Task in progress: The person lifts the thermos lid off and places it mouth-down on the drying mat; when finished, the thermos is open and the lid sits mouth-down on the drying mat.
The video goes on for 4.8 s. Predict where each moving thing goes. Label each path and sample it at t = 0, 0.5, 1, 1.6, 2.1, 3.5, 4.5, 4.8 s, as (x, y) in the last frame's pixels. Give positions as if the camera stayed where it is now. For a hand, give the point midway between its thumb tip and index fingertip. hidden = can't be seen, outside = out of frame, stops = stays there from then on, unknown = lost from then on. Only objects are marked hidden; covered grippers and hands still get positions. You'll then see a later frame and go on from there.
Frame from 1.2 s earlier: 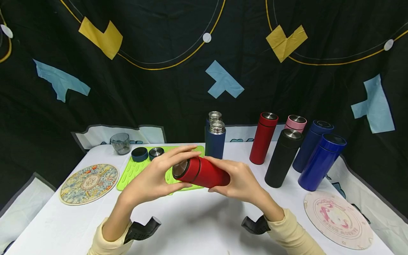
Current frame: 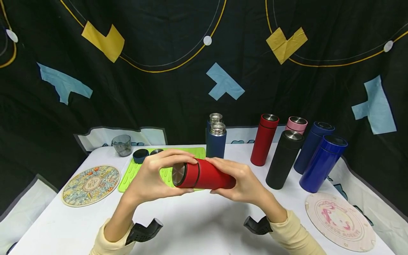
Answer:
red thermos body: (217, 176) (225, 168) (221, 174) (225, 171) (223, 174) (224, 173) (226, 172) (229, 169)
red thermos lid: (186, 174) (188, 165) (190, 171) (192, 168) (190, 171) (194, 170) (193, 169) (191, 165)
left hand: (188, 175) (192, 166) (191, 173) (193, 168) (192, 172) (193, 172) (194, 170) (192, 164)
right hand: (204, 176) (208, 170) (209, 175) (210, 172) (209, 175) (213, 174) (214, 173) (212, 170)

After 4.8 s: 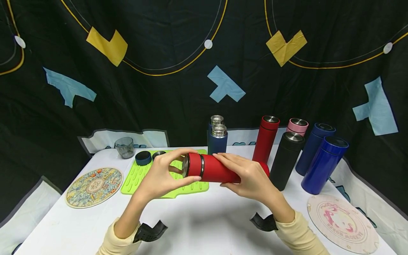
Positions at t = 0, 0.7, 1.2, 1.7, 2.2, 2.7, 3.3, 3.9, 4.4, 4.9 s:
red thermos body: (229, 170) (227, 173) (228, 172) (233, 167) (228, 172) (227, 164) (235, 162) (226, 164) (220, 165) (219, 166)
red thermos lid: (193, 166) (194, 170) (194, 169) (193, 163) (195, 170) (187, 157) (178, 154) (175, 152) (178, 155) (178, 157)
left hand: (193, 165) (194, 171) (193, 170) (192, 163) (194, 171) (186, 157) (177, 153) stops
right hand: (213, 171) (214, 174) (214, 173) (215, 169) (217, 174) (221, 165) (229, 154) (221, 158) (215, 159) (215, 159)

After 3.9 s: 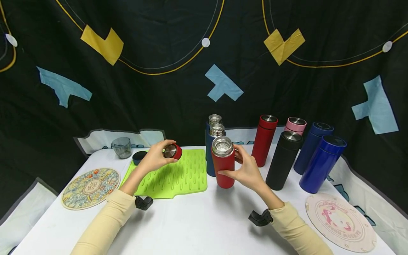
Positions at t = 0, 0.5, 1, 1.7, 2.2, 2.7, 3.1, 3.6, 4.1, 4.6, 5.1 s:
red thermos body: (224, 164) (216, 165) (215, 166) (216, 165) (215, 165) (219, 163) stops
left hand: (172, 151) (174, 153) (173, 154) (174, 155) (169, 162) (159, 181) (157, 190) (158, 190) (158, 189) (157, 190) (160, 180)
right hand: (219, 158) (213, 160) (213, 159) (215, 157) (215, 157) (220, 161) (236, 167) (275, 162) (291, 155) (282, 153) (278, 156)

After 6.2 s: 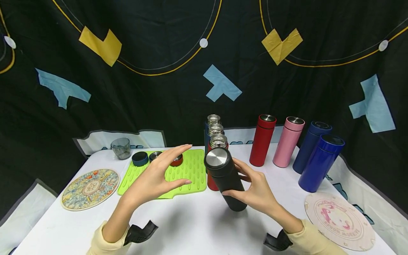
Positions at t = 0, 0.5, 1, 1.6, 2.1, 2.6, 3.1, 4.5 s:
black thermos body: (229, 187) (214, 185) (216, 186) (218, 187) (214, 185) (220, 180) (219, 188) (222, 182)
black thermos lid: (219, 161) (193, 166) (190, 183) (188, 180) (186, 181) (185, 173) (189, 179) (189, 175)
left hand: (185, 165) (187, 167) (192, 184) (190, 184) (186, 183) (187, 173) (189, 182) (190, 177)
right hand: (221, 175) (201, 176) (203, 185) (201, 184) (199, 184) (199, 180) (202, 184) (203, 183)

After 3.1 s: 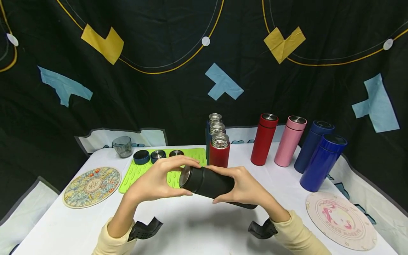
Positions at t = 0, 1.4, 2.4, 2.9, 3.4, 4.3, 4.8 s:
black thermos body: (221, 186) (223, 181) (227, 178) (224, 183) (228, 177) stops
right hand: (204, 183) (205, 182) (207, 179) (209, 181) (207, 177) (209, 179) (211, 179)

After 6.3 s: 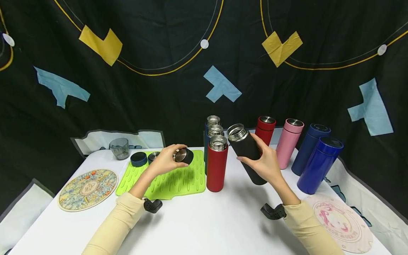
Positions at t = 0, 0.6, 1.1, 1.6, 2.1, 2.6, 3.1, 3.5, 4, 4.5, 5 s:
black thermos body: (249, 155) (241, 145) (237, 142) (233, 142) stops
black thermos lid: (183, 157) (192, 157) stops
red thermos with lid: (265, 132) (265, 132) (265, 132) (265, 132) (265, 132) (265, 132) (265, 132) (265, 132) (260, 141) (261, 141) (256, 138)
left hand: (183, 156) (190, 156) (191, 158) (191, 157) (190, 160) (182, 171) (162, 182) (157, 189) (157, 189) (156, 178) (163, 154)
right hand: (239, 146) (235, 135) (234, 132) (230, 132) (229, 135) (232, 140) (252, 139) (261, 136) (257, 136) stops

